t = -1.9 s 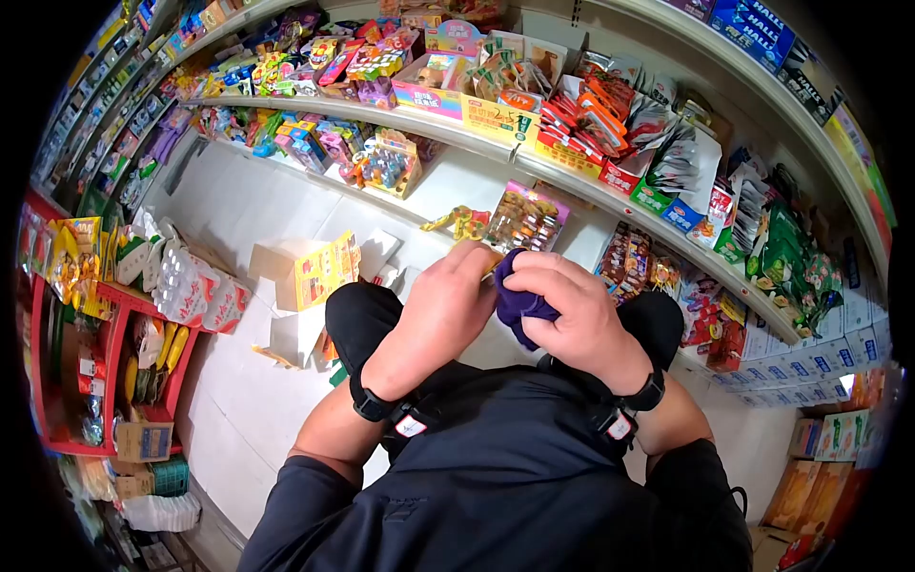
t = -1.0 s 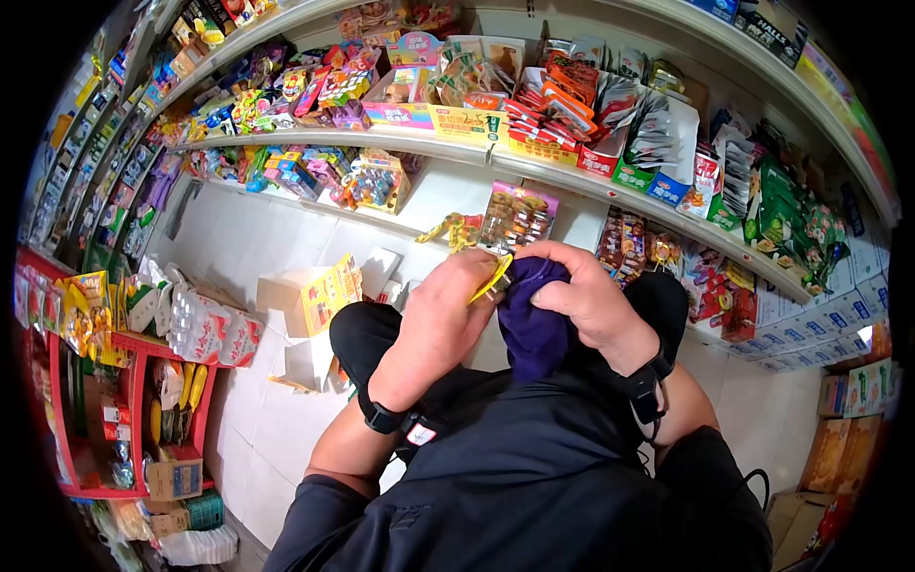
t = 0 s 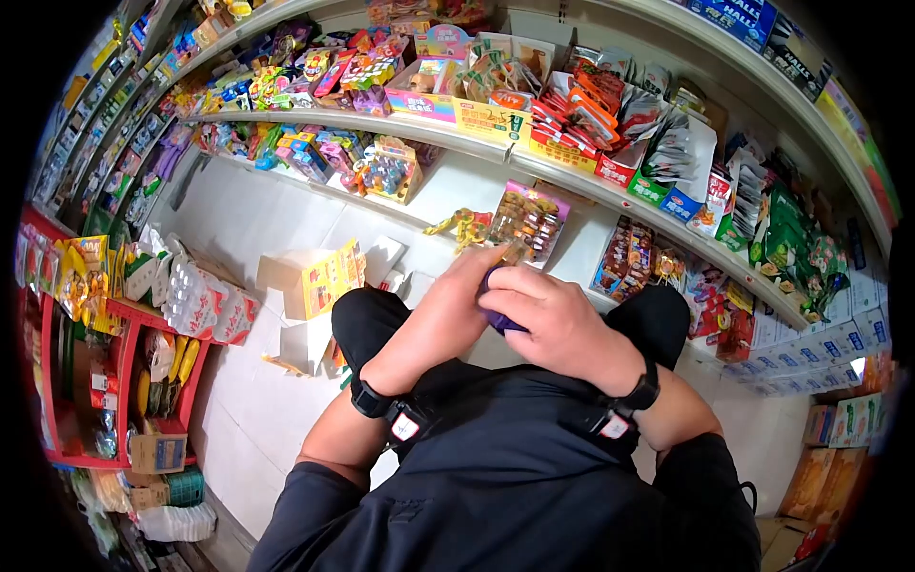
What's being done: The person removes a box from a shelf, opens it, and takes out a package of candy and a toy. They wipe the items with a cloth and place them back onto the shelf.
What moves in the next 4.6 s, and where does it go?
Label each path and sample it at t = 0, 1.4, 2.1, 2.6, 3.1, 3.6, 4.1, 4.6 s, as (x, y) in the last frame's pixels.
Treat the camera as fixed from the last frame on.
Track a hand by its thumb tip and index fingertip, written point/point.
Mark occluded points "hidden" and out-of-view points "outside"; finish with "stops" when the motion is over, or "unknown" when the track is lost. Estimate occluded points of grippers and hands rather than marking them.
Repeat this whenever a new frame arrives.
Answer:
purple cloth: (499, 303) (547, 297) (528, 301) (537, 292) (536, 294) (533, 244) (537, 289) (560, 292)
yellow lollipop-shaped candy pack: (509, 255) (488, 266) (454, 238) (464, 226) (472, 216) (479, 207) stops
yellow lollipop-shaped candy pack: hidden hidden hidden hidden hidden (485, 218) (498, 261) (520, 279)
left hand: (489, 285)/(506, 240) (491, 286)/(486, 241) (453, 225)/(460, 230) (484, 199)/(471, 186) (517, 211)/(516, 205) (474, 208)/(482, 199) (518, 275)/(519, 236) (534, 296)/(542, 246)
right hand: (513, 303)/(499, 281) (550, 282)/(529, 248) (522, 287)/(510, 273) (541, 289)/(532, 279) (542, 296)/(532, 285) (549, 242)/(539, 206) (543, 286)/(543, 254) (564, 283)/(555, 254)

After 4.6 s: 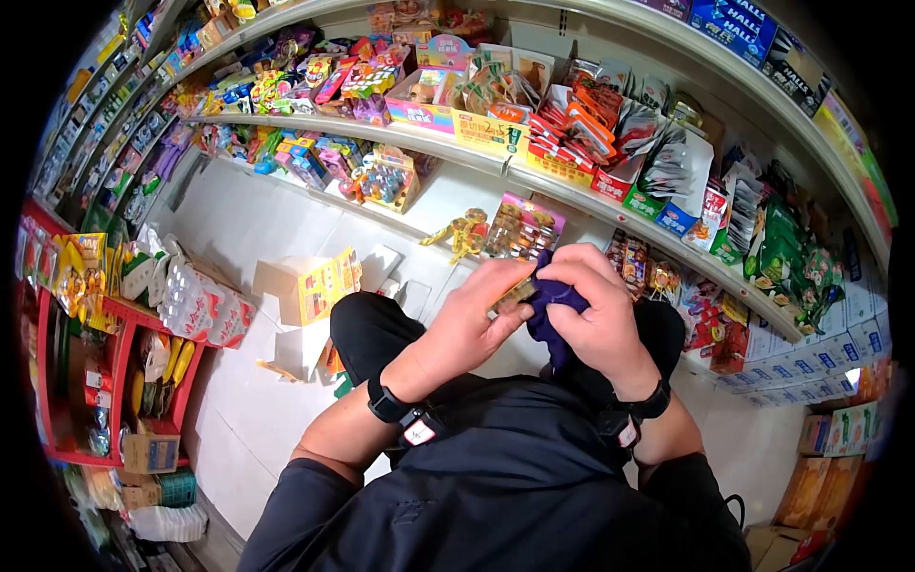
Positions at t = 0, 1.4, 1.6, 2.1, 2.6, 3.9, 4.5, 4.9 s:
purple cloth: (552, 307) (544, 336) (555, 319) (515, 285) (544, 333) (545, 313) (530, 277) (558, 298)
yellow lollipop-shaped candy pack: (513, 295) (521, 293) (521, 298) (478, 284) (457, 277) hidden hidden hidden
yellow lollipop-shaped candy pack: hidden hidden hidden hidden hidden hidden (489, 255) (517, 281)
left hand: (527, 311)/(535, 261) (530, 315)/(540, 267) (531, 323)/(540, 261) (513, 318)/(524, 280) (460, 279)/(460, 276) (514, 206)/(513, 206) (469, 235)/(494, 232) (522, 301)/(527, 265)
right hand: (557, 299)/(548, 271) (545, 304)/(533, 276) (560, 297)/(549, 270) (528, 322)/(512, 304) (551, 317)/(536, 307) (548, 309)/(537, 302) (552, 258)/(533, 233) (572, 295)/(572, 261)

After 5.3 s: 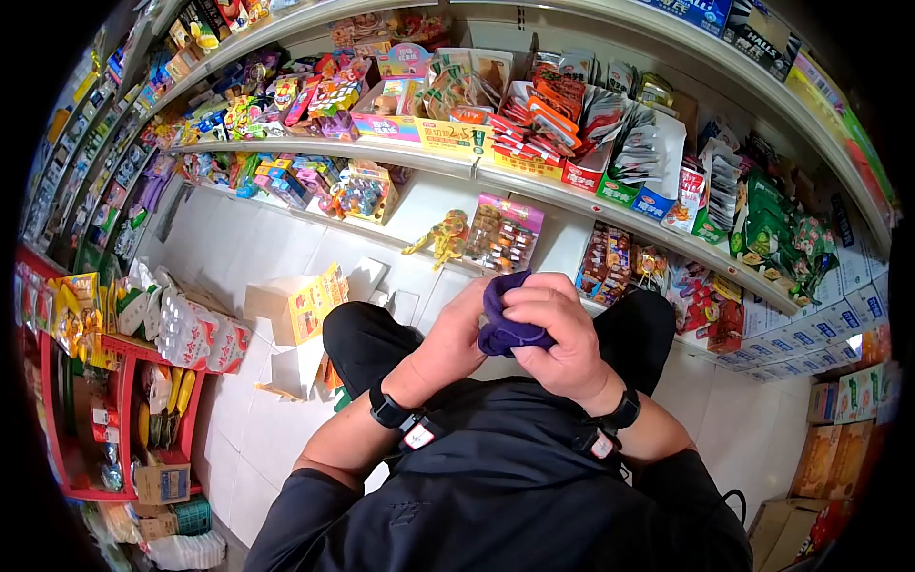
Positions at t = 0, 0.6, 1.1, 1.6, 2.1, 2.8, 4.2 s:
purple cloth: (508, 315) (520, 307) (475, 316) (520, 314) (474, 302) (516, 318) (526, 289)
yellow lollipop-shaped candy pack: (488, 292) (492, 302) (492, 298) (492, 293) (478, 304) (463, 316) (515, 257)
left hand: (510, 321)/(516, 277) (504, 314)/(503, 271) (498, 316)/(505, 278) (495, 310)/(495, 268) (487, 323)/(495, 288) (448, 296)/(476, 296) (501, 262)/(505, 257)
right hand: (518, 334)/(513, 305) (529, 312)/(529, 281) (495, 347)/(480, 331) (528, 307)/(525, 279) (494, 326)/(484, 314) (525, 305)/(511, 296) (528, 273)/(521, 269)

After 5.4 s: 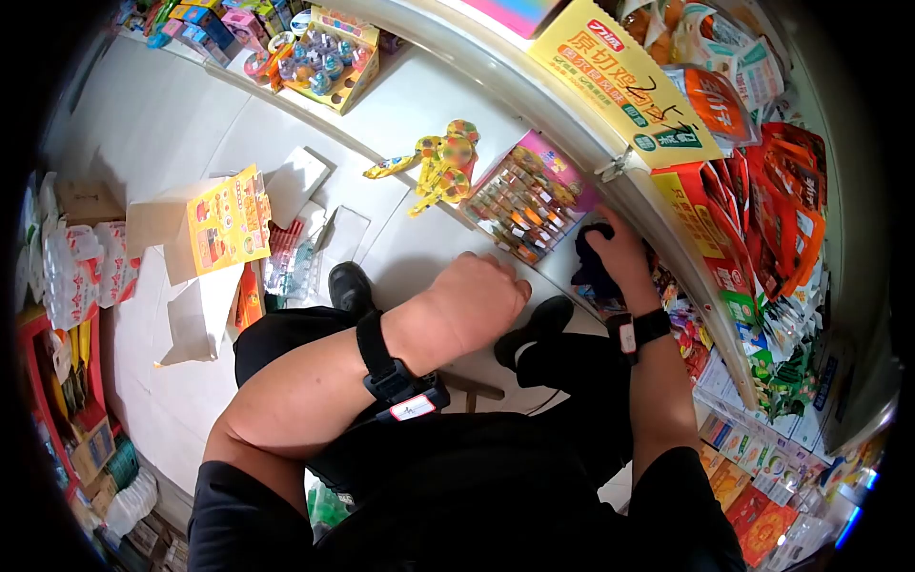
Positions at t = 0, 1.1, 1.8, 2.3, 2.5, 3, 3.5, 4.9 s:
purple cloth: (593, 257) (547, 211) (611, 404) (650, 561) outside outside outside (637, 567)
yellow lollipop-shaped candy pack: hidden hidden (571, 335) (615, 536) (623, 559) (625, 562) (628, 565) (638, 565)
left hand: (503, 310)/(505, 289) (489, 309)/(492, 297) (582, 376)/(597, 336) (611, 535)/(661, 521) (619, 551)/(672, 551) (624, 568)/(665, 568) (639, 563)/(659, 548) (636, 560)/(668, 549)
right hand: (594, 229)/(603, 196) (540, 171)/(543, 163) (654, 376)/(665, 336) (664, 552)/(688, 553) outside outside outside (664, 554)/(679, 552)

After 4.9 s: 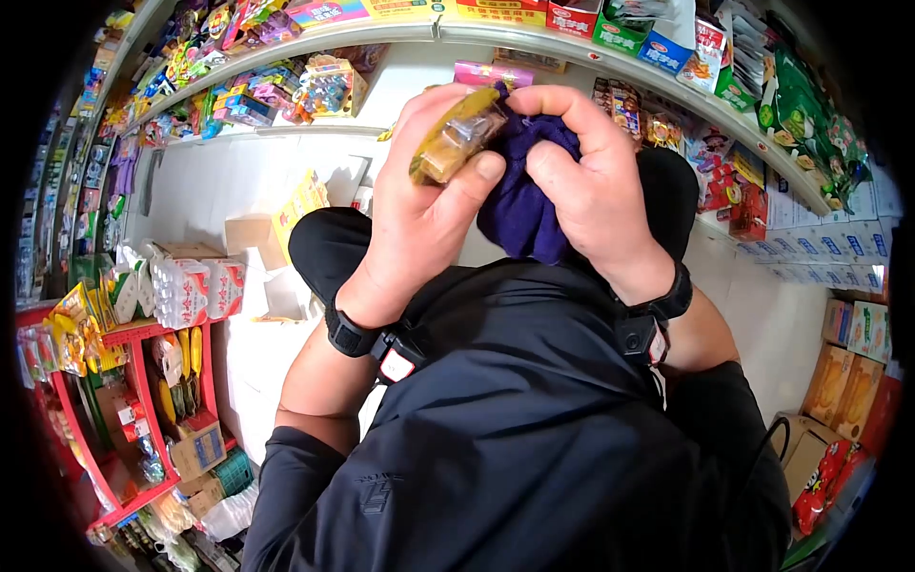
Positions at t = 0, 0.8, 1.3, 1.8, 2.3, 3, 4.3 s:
purple cloth: (526, 186) (551, 188) (488, 160) (456, 121) (495, 143) (485, 227) (416, 156)
yellow lollipop-shaped candy pack: (459, 134) (454, 141) (463, 166) (449, 91) (447, 129) (458, 188) (466, 70)
left hand: (497, 161)/(480, 104) (509, 174)/(496, 87) (501, 180)/(508, 129) (370, 95)/(481, 87) (379, 99)/(474, 93) (433, 171)/(467, 161) (466, 132)/(471, 148)
right hand: (536, 143)/(511, 105) (564, 153)/(538, 113) (522, 165)/(479, 143) (475, 192)/(459, 178) (499, 88)/(473, 69) (487, 149)/(458, 145) (468, 75)/(472, 69)

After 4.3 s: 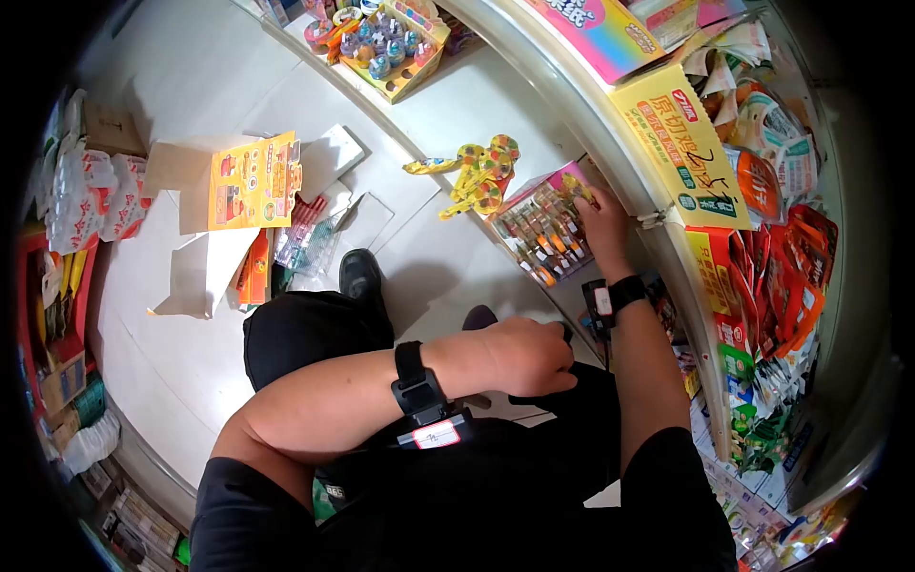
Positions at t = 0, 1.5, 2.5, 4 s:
purple cloth: (480, 319) (465, 331) (462, 331) (528, 264)
left hand: (572, 378)/(553, 372) (549, 395)/(535, 380) (546, 394)/(526, 382) (568, 351)/(563, 308)
right hand: (576, 198)/(582, 189) (579, 208)/(577, 204) (567, 209)/(573, 205) (616, 308)/(604, 293)

